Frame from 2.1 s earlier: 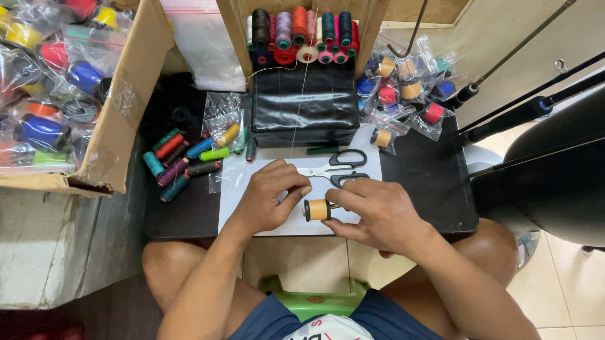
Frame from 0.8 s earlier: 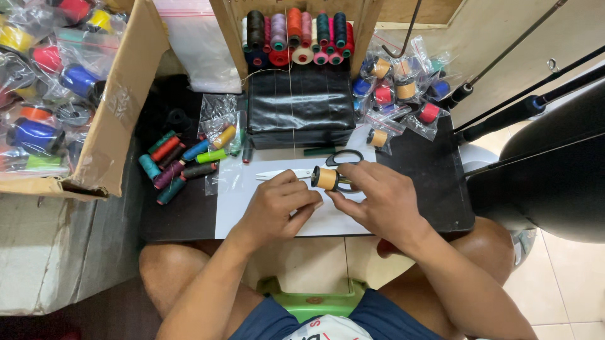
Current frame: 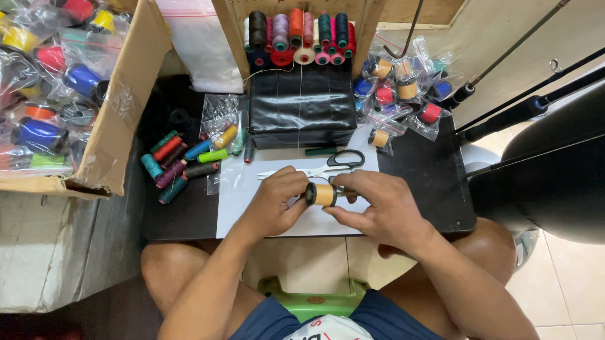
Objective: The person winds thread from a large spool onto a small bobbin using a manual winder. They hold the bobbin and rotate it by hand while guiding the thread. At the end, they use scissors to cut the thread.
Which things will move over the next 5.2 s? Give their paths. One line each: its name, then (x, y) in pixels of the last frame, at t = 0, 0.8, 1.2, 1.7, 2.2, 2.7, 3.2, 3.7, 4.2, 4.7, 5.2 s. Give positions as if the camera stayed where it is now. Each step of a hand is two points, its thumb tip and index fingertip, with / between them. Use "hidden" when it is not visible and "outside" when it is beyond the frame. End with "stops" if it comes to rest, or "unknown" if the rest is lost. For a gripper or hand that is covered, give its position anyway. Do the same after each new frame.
small black bobbin of orange thread on a stick: (322, 195) (309, 214) (324, 186) (313, 209) (325, 184) (312, 213) (326, 179) (312, 214) (326, 183) (315, 204) (326, 184)
right hand: (327, 206)/(330, 183) (321, 220)/(320, 203) (328, 199)/(333, 174) (323, 212)/(323, 196) (329, 198)/(334, 173) (323, 216)/(325, 202) (331, 192)/(335, 169) (323, 217)/(326, 202) (330, 196)/(335, 172) (327, 209)/(327, 195) (330, 197)/(334, 173)

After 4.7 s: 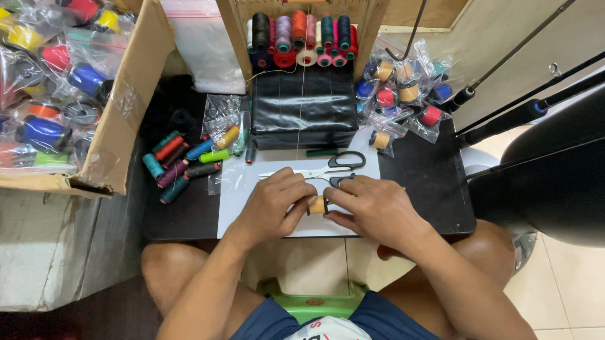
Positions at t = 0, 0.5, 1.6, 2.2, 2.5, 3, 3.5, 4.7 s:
small black bobbin of orange thread on a stick: (317, 205) (329, 186) (328, 180) (311, 209) (308, 210) (293, 222) (281, 230) (266, 230)
left hand: (313, 195)/(317, 199) (316, 195)/(317, 198) (318, 201)/(320, 206) (309, 183)/(312, 177) (281, 198)/(266, 171) (294, 232)/(285, 212) (282, 239)/(276, 222) (268, 237)/(261, 224)
right hand: (329, 210)/(329, 196) (332, 199)/(336, 175) (337, 194)/(340, 175) (321, 215)/(321, 196) (319, 219)/(318, 199) (302, 239)/(310, 217) (309, 249)/(307, 214) (359, 192)/(362, 177)

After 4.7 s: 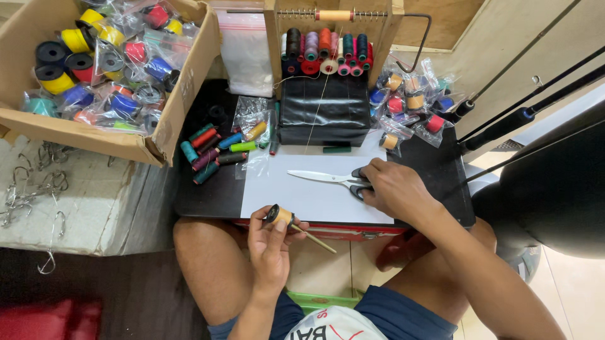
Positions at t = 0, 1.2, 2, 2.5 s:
small black bobbin of orange thread on a stick: (280, 216) (274, 222) (295, 205) (319, 188)
black-handled scissors: (342, 180) (348, 210) (362, 174) (378, 165)
left hand: (282, 222)/(275, 211) (275, 226)/(270, 215) (290, 210)/(297, 190) (316, 193)/(315, 171)
right hand: (366, 191)/(369, 178) (358, 234)/(360, 222) (387, 183)/(387, 174) (332, 192)/(331, 185)

